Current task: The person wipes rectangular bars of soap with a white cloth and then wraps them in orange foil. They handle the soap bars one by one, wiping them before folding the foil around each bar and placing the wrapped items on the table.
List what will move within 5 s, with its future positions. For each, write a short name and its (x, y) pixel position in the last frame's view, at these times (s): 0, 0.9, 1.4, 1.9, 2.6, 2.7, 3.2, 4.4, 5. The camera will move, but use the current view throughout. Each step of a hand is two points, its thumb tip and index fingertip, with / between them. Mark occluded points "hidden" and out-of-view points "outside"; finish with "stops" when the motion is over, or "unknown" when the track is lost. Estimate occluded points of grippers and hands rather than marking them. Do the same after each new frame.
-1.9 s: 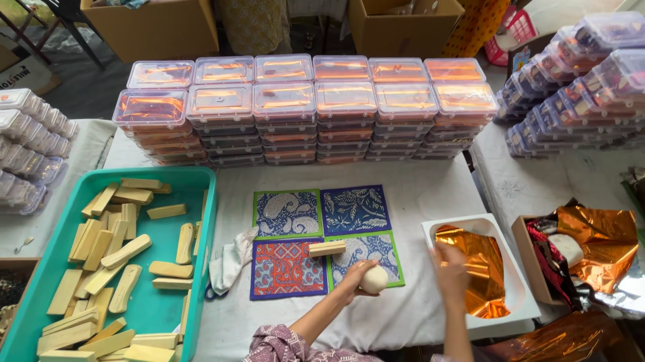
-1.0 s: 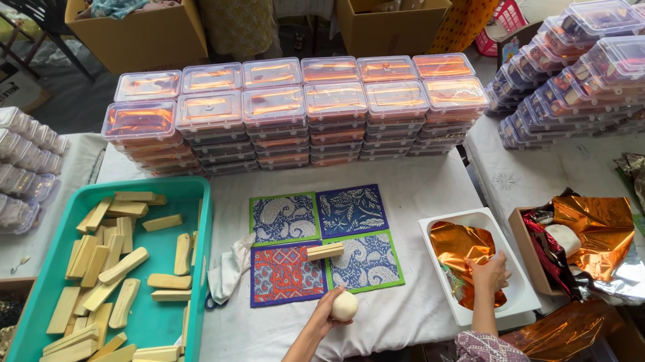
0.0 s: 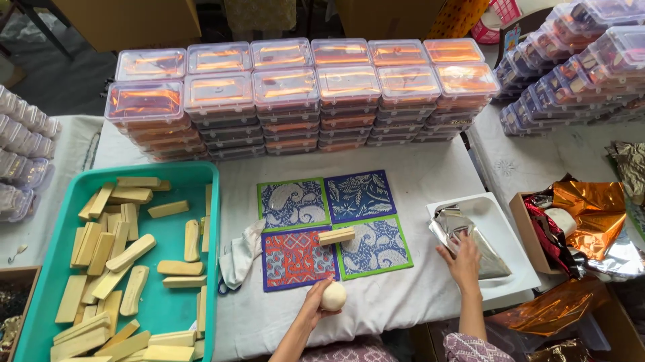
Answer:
round white stone: (334, 296) (464, 230) (483, 219) stops
stack of orange-silver foil sheets: (472, 244) (477, 234) (477, 234) (477, 234) (483, 233) (478, 234) (478, 231) (479, 230) (484, 245)
left hand: (329, 277)/(334, 281) (426, 248)/(419, 243) (435, 246)/(433, 236) (420, 248)/(418, 241) (433, 248)/(432, 242) (445, 251)/(445, 240) (450, 253)/(459, 232) (464, 242)/(457, 226) (457, 242)/(447, 229)
right hand: (437, 247)/(463, 231) (454, 233)/(474, 216) (470, 222)/(478, 215) (447, 237)/(449, 235) (460, 234)/(462, 238) (458, 234)/(460, 238) (467, 232)/(466, 235) (456, 237)/(461, 226) (476, 231)/(485, 226)

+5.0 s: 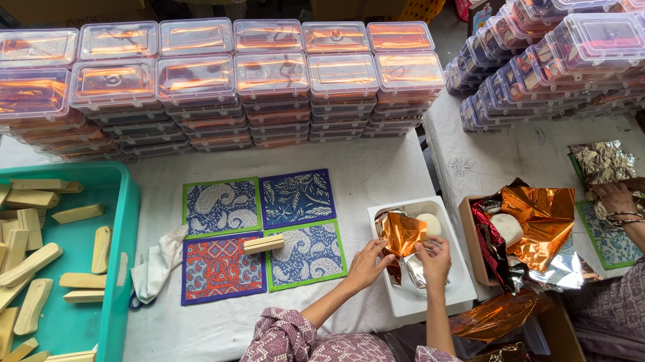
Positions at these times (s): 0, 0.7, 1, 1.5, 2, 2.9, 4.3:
round white stone: (429, 223) hidden hidden hidden (427, 224) (406, 243) (397, 254)
stack of orange-silver foil sheets: (411, 267) (412, 279) (418, 281) (409, 272) stops
orange-silver foil sheet: (403, 234) (410, 235) (412, 238) (431, 237) (358, 231) (295, 257) (264, 240)
small bundle of pale yellow bars: (264, 243) (264, 243) (264, 243) (264, 243) (264, 243) hidden (305, 229)
left hand: (392, 257)/(386, 240) (402, 276)/(402, 250) (399, 287)/(396, 264) (399, 253)/(394, 238) (333, 242)/(331, 235) (265, 252)/(264, 255) (258, 269)/(252, 246)
right hand: (418, 243)/(428, 236) (429, 248)/(431, 233) (443, 246)/(442, 234) (408, 247)/(422, 219) (421, 238)/(430, 212) (397, 248)/(411, 221) (302, 244)/(313, 226)

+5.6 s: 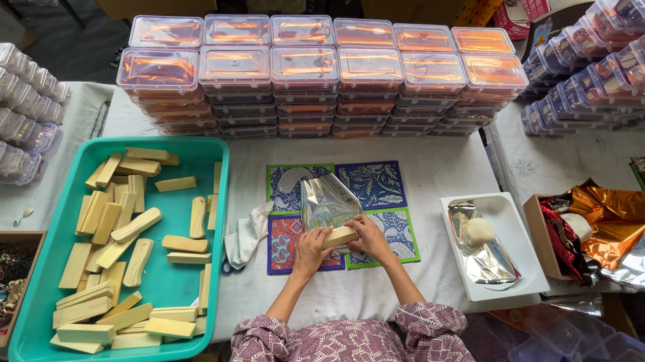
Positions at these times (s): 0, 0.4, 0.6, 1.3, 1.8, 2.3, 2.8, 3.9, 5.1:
left hand: (333, 251)/(332, 227) (342, 256)/(338, 245) (339, 254)/(338, 249) (339, 242)/(334, 231) (332, 239)/(330, 226) (340, 237)/(340, 224) (339, 231)/(339, 220) (331, 227)/(338, 208) (337, 242)/(335, 221)
right hand: (349, 247)/(345, 224) (351, 245)/(346, 222) (351, 244)/(345, 220) (350, 243)/(348, 220) (348, 240)/(347, 224) (346, 232)/(344, 222) (345, 229)/(344, 217) (345, 223)/(344, 209) (345, 240)/(342, 217)

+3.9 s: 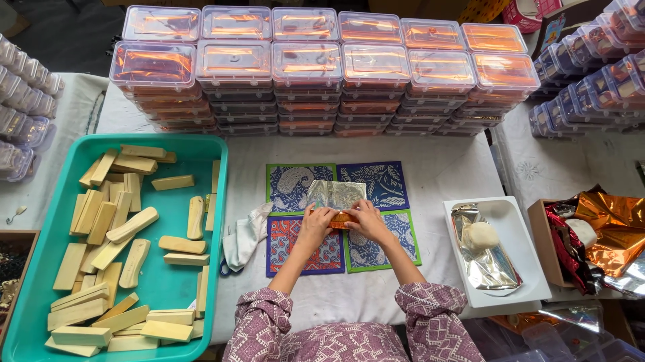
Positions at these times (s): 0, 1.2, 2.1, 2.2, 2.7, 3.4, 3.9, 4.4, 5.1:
orange-silver foil sheet: (337, 202) (334, 216) (334, 216) (335, 217) (334, 216) (333, 215) (335, 220) (335, 223) (331, 218)
left hand: (331, 229)/(338, 210) (336, 244)/(335, 223) (331, 235)/(325, 222) (332, 234)/(325, 224) (330, 226)/(325, 218) (330, 221)/(328, 211) (328, 234)/(328, 211) (330, 235)/(326, 219) (328, 226)/(323, 212)
right hand: (345, 225)/(344, 210) (344, 243)/(342, 219) (341, 235)/(343, 219) (341, 232)/(343, 218) (341, 224)/(342, 211) (339, 215)/(341, 208) (341, 233)/(341, 211) (341, 234)/(342, 217) (342, 216)/(342, 208)

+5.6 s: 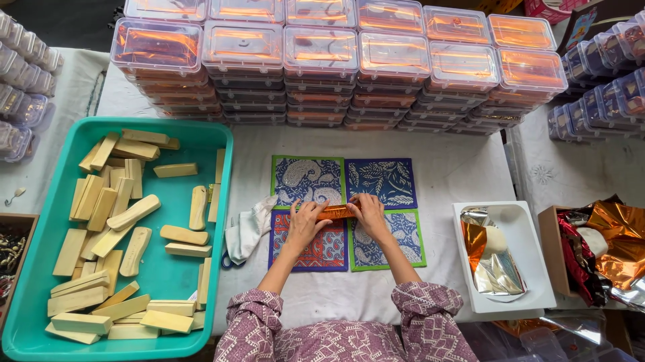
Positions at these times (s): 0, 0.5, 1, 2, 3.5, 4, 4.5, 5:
orange-silver foil sheet: (337, 211) (338, 209) (336, 210) (349, 257) (354, 268) (351, 258) (359, 234) (353, 212)
left hand: (330, 222)/(328, 202) (331, 220)/(331, 199) (336, 224)/(316, 207) (342, 259)/(349, 241) (353, 269)/(335, 253) (349, 257)/(332, 243) (338, 250)/(340, 247) (342, 225)/(340, 218)
right hand: (348, 206)/(351, 199) (344, 198)/(348, 194) (369, 198)/(371, 194) (354, 241)/(348, 239) (387, 224)/(388, 212) (354, 245)/(348, 245) (368, 222)/(361, 221) (361, 207)/(353, 204)

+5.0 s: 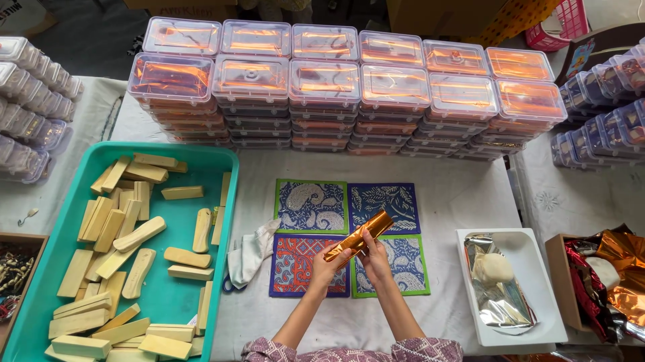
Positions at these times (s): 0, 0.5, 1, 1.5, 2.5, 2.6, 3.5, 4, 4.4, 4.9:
orange-silver foil sheet: (359, 237) (355, 201) (347, 160) (346, 158) (347, 170) stops
rounded pale yellow bar: (187, 257) (187, 257) (187, 257) (187, 257) (187, 257) (187, 257) (187, 257) (204, 258) (194, 263) (194, 263)
rectangular pale yellow bar: (190, 273) (190, 273) (190, 273) (190, 273) (190, 273) (190, 273) (190, 273) (205, 274) (193, 279) (193, 279)
long rounded pale yellow bar: (138, 274) (138, 274) (138, 274) (138, 274) (138, 274) (138, 274) (138, 274) (138, 274) (138, 274) (159, 265)
left hand: (348, 250)/(345, 243) (342, 206)/(339, 200) (337, 164)/(326, 165) (334, 160)/(314, 154) (336, 256)/(326, 233) (337, 270)/(327, 245) (207, 274)/(182, 260) (206, 262)/(197, 243) (188, 261)/(161, 245) (163, 278)/(144, 262)
right hand: (367, 232)/(359, 229) (371, 202)/(371, 197) (361, 164)/(362, 162) (359, 160)/(372, 156) (341, 241)/(357, 221) (337, 249)/(355, 229) (333, 258)/(346, 237) stops

